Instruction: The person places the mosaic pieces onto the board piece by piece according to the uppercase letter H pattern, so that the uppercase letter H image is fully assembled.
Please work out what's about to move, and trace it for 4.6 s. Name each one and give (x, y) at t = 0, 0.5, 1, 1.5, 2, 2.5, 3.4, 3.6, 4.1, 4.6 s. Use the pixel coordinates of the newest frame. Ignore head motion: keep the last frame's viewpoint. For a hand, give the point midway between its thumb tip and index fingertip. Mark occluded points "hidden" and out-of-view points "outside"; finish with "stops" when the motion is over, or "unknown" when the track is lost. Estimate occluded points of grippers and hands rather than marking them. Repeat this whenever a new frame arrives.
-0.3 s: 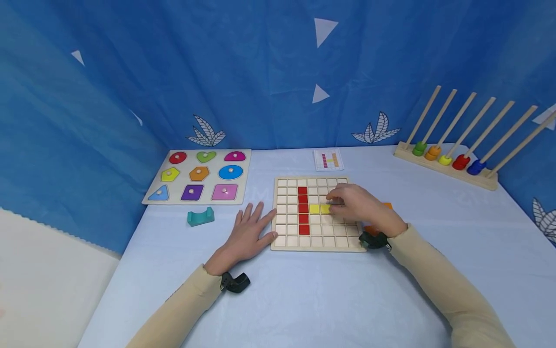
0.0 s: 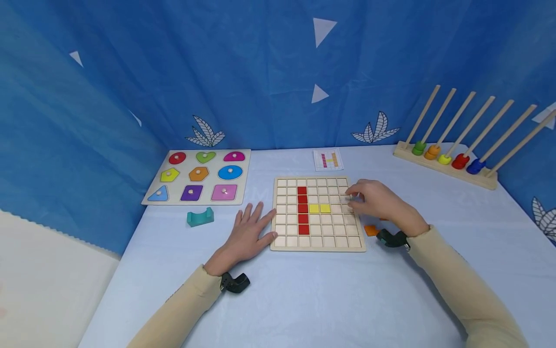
orange square tile: hidden hidden (368, 200) (368, 201) (367, 201) (367, 200) (356, 194) (349, 191) (336, 188) (333, 187)
right hand: (349, 202) (366, 198) (368, 200) (369, 203) (368, 204) (368, 202) (356, 196) (349, 193) (335, 190) (331, 190)

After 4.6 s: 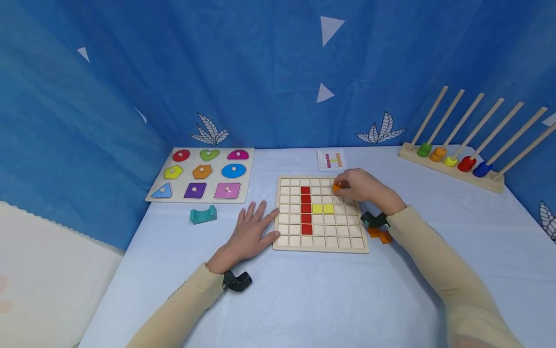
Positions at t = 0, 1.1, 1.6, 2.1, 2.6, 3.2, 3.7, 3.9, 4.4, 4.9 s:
right hand: (335, 190) (336, 192) (336, 192) (339, 191) (366, 195) (388, 207) stops

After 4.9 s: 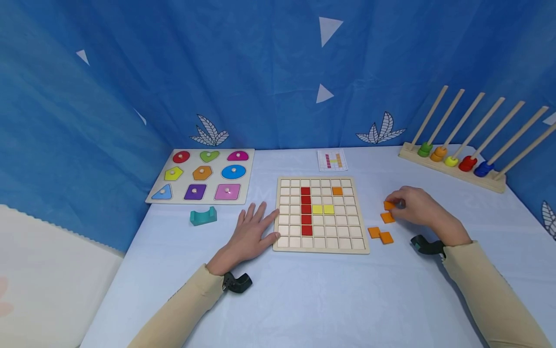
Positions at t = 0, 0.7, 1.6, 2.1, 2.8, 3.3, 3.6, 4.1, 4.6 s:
orange square tile: (389, 205) (389, 204) (375, 198) (358, 195) (344, 196) (341, 198) stops
right hand: (391, 210) (391, 210) (376, 202) (358, 198) (345, 198) (340, 199) stops

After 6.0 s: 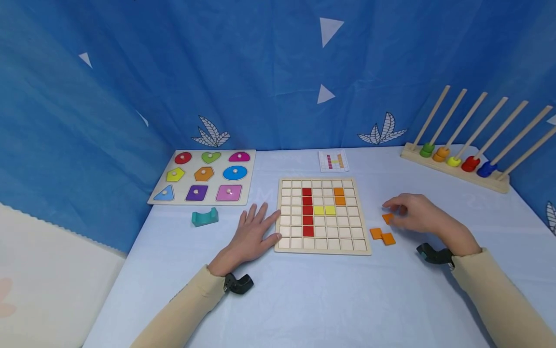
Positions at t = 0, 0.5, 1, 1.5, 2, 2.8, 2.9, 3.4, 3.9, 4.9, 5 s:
orange square tile: (388, 218) (389, 217) (388, 215) (389, 214) (388, 215) (385, 212) (382, 211) (363, 206) (349, 206) (341, 209) (341, 209)
right hand: (389, 217) (387, 221) (387, 219) (389, 220) (388, 219) (384, 216) (382, 216) (364, 209) (348, 210) (340, 212) (340, 212)

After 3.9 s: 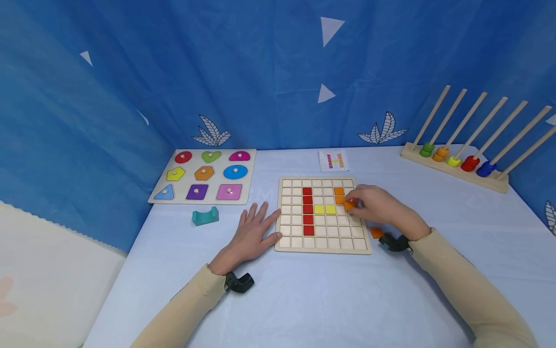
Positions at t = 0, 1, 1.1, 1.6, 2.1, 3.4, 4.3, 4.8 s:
right hand: (348, 209) (340, 211) (341, 211) (341, 212) (341, 212) (351, 211) (379, 232) (385, 241)

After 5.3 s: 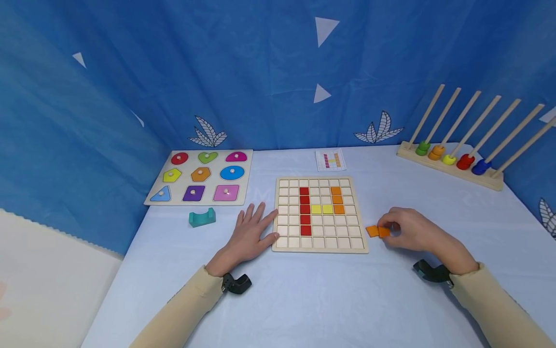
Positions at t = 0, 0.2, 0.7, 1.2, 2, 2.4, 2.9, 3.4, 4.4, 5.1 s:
orange square tile: (384, 232) (384, 232) (384, 231) (382, 228) (380, 229) (379, 228) (368, 221) (351, 219) (341, 218) (341, 218)
right hand: (382, 237) (383, 237) (385, 237) (385, 234) (382, 234) (382, 233) (370, 225) (352, 223) (343, 221) (343, 223)

